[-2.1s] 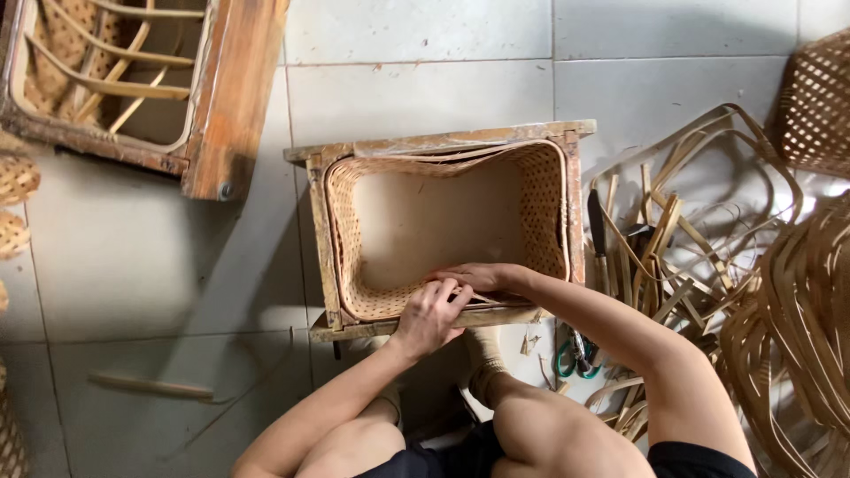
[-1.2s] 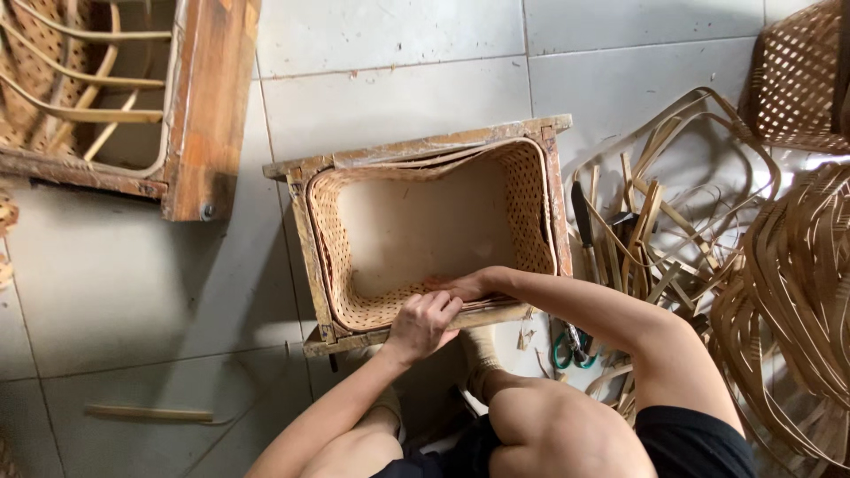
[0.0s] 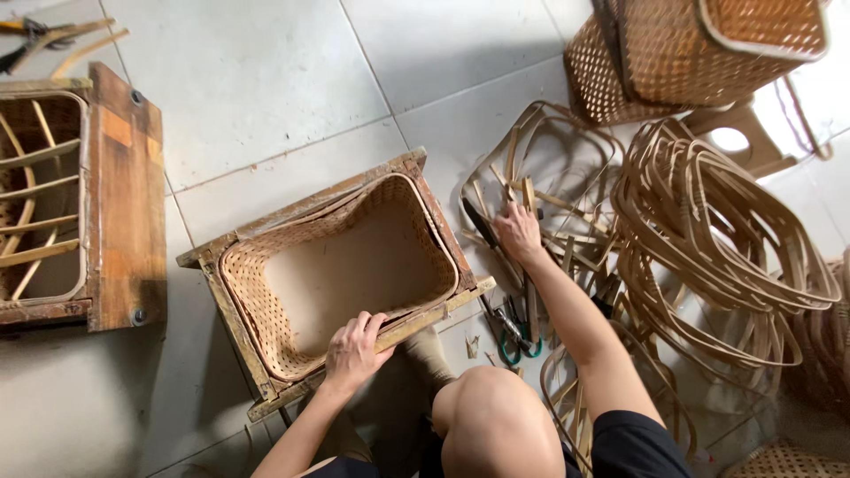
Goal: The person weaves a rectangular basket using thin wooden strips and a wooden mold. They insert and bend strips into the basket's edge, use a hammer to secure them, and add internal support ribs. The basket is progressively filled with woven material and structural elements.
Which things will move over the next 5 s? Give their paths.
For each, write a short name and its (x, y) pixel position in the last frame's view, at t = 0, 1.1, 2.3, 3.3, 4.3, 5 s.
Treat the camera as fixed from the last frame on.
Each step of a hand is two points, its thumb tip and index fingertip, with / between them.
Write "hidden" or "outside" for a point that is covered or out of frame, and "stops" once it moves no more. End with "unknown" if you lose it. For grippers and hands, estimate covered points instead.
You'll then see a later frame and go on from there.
thin bent bamboo strip: (537, 104) (322, 191) (331, 211) (339, 209) (347, 230) (330, 225)
left hand: (392, 347)/(383, 316) (377, 309)/(383, 303) (361, 319)/(365, 313) (305, 257)/(300, 225) (316, 242)/(320, 228) (312, 345)/(308, 341)
right hand: (503, 224)/(500, 223) (379, 168)/(373, 155) (371, 172)/(389, 167) (421, 232)/(390, 206) (403, 261)/(398, 239) (366, 309)/(380, 315)

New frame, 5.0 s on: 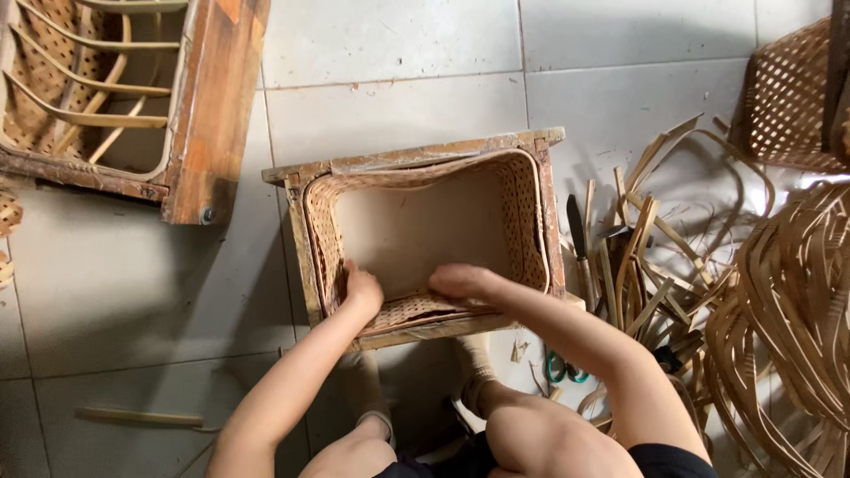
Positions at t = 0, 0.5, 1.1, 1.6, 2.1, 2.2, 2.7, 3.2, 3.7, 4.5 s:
thin bent bamboo strip: (418, 187) (419, 189) (415, 186) (413, 186) (411, 198) (414, 196) (422, 182) (428, 179) stops
left hand: (366, 301)/(362, 295) (364, 307)/(363, 294) (348, 307)/(352, 281) (341, 266)/(342, 252) (348, 249)/(345, 251) (351, 245)/(346, 248) (424, 181)/(429, 150) (420, 174)/(423, 169) (421, 178)/(423, 171) (449, 329)/(444, 310)
right hand: (433, 288)/(443, 298) (435, 278)/(425, 275) (433, 283)/(425, 288) (417, 184)/(409, 192) (427, 192)/(417, 200) (429, 190)/(418, 197) (428, 185)/(414, 196) (452, 181)/(445, 174) (448, 170)/(450, 165) (463, 327)/(463, 312)

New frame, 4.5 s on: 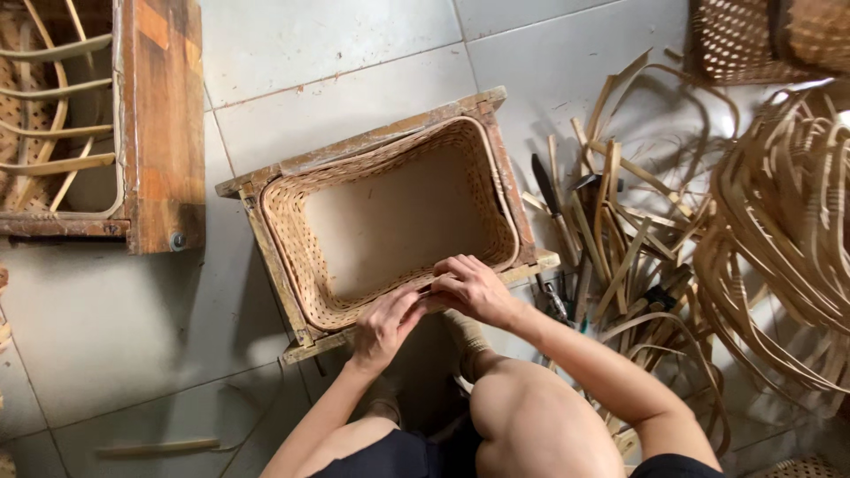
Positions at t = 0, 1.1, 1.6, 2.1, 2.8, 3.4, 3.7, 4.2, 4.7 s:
thin bent bamboo strip: hidden hidden hidden hidden (837, 136) (499, 89) (393, 126) (365, 119) (368, 126)
left hand: (420, 308)/(412, 291) (428, 308)/(416, 288) (420, 315)/(423, 290) (424, 313)/(423, 286) (433, 324)/(426, 289) (349, 279)/(349, 257) (329, 309)/(327, 294) (348, 325)/(330, 307) (361, 327)/(333, 315)
right hand: (433, 303)/(430, 288) (438, 306)/(436, 285) (439, 314)/(431, 288) (826, 280)/(831, 264) outside (421, 308)/(385, 296) (403, 305)/(364, 296) (383, 303)/(357, 298) (384, 301)/(367, 300)

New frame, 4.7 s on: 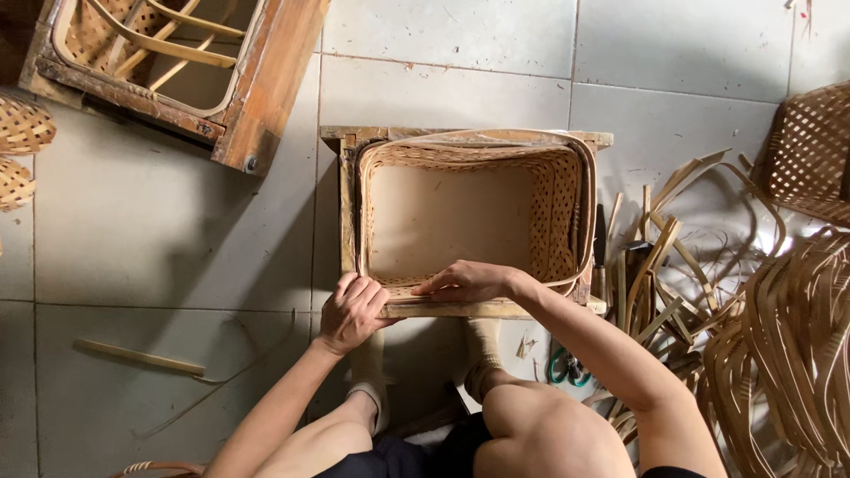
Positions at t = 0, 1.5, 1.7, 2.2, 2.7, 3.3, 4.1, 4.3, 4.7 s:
thin bent bamboo strip: (485, 131) (478, 95) (475, 103) (481, 112) (477, 126) (471, 127) (473, 124) (475, 127) (476, 150)
right hand: (434, 301)/(415, 294) (570, 166)/(567, 170) (574, 171)/(572, 176) (552, 323)/(554, 267) (551, 314)/(549, 289) (473, 133)/(463, 108) (359, 212)/(367, 190) (419, 160)/(413, 151) (456, 155)/(459, 153)

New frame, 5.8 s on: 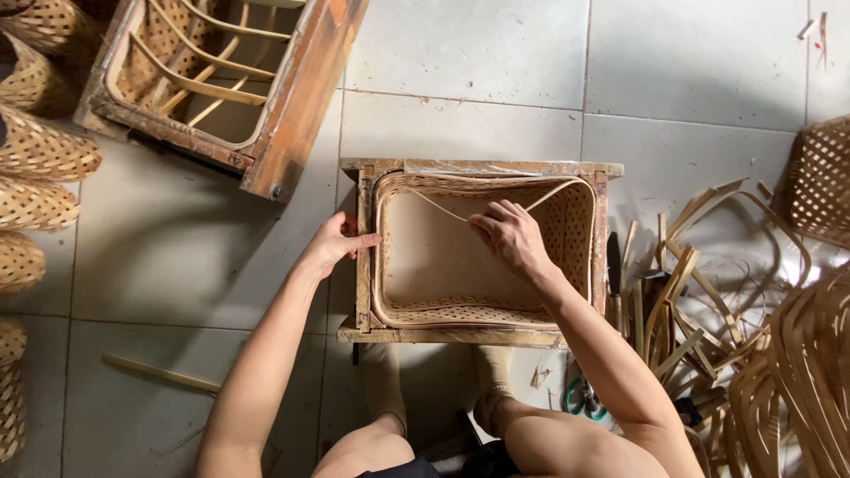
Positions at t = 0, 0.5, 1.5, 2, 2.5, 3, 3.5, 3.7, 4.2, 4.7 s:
thin bent bamboo strip: (478, 222) (475, 210) (485, 196) (481, 212) (479, 217) (481, 211) (485, 208) (487, 207) (491, 204) (488, 197)
left hand: (379, 240)/(362, 230) (383, 233)/(361, 225) (456, 213)/(483, 182) (473, 213)/(484, 207) (483, 217)/(478, 218) (478, 210)/(473, 213) (480, 212)/(475, 213) (480, 207)/(474, 209) (485, 207)/(492, 173) (508, 204)/(488, 158)
right hand: (472, 225)/(474, 219) (470, 211)/(472, 206) (471, 214)/(469, 198) (592, 253)/(596, 247) (584, 238)/(586, 242) (581, 224)/(588, 209) (587, 208)/(586, 182) (581, 227)/(583, 197) (536, 345)/(537, 324) (443, 330)/(456, 318)

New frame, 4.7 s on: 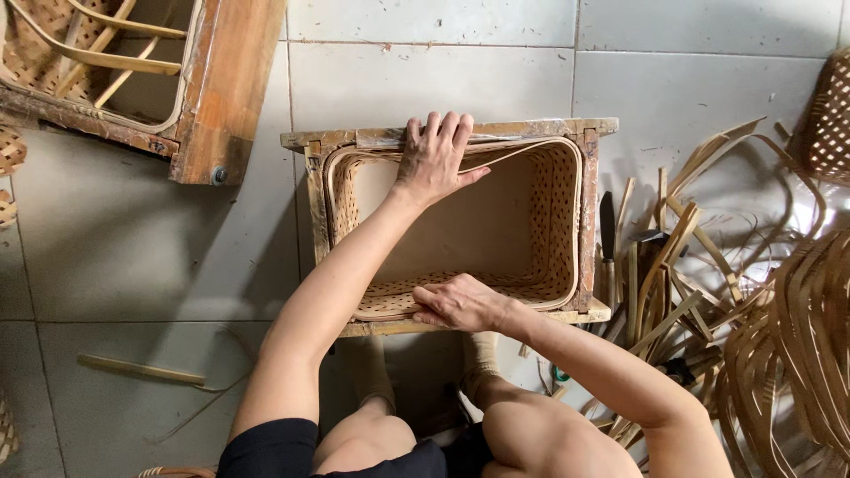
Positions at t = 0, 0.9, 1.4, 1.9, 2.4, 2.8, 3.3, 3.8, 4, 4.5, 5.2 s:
thin bent bamboo strip: (454, 173) (461, 169) (456, 155) (465, 157) stops
knife with a dark blade: (608, 236) (608, 236) (608, 236) (608, 236) (628, 226) (651, 269) (570, 331) (569, 311) (566, 309) (556, 330) (556, 349)
left hand: (486, 171)/(460, 119) (492, 173)/(461, 128) (480, 196)/(478, 150) (477, 304)/(473, 278) (481, 312)/(479, 273) (485, 311)/(482, 274) (475, 309)/(485, 304) (481, 310)/(479, 303) (482, 310)/(479, 302) (483, 309)/(481, 299) (477, 313)/(482, 304)
right hand: (416, 319)/(431, 304) (416, 315)/(427, 298) (449, 299)/(450, 270) (620, 318)/(622, 310) (618, 239)/(637, 216) (637, 281)/(633, 268) (567, 338)/(553, 312) (559, 315)/(566, 318) (555, 316)/(561, 313) (550, 340)/(567, 317) (550, 360)/(556, 321)

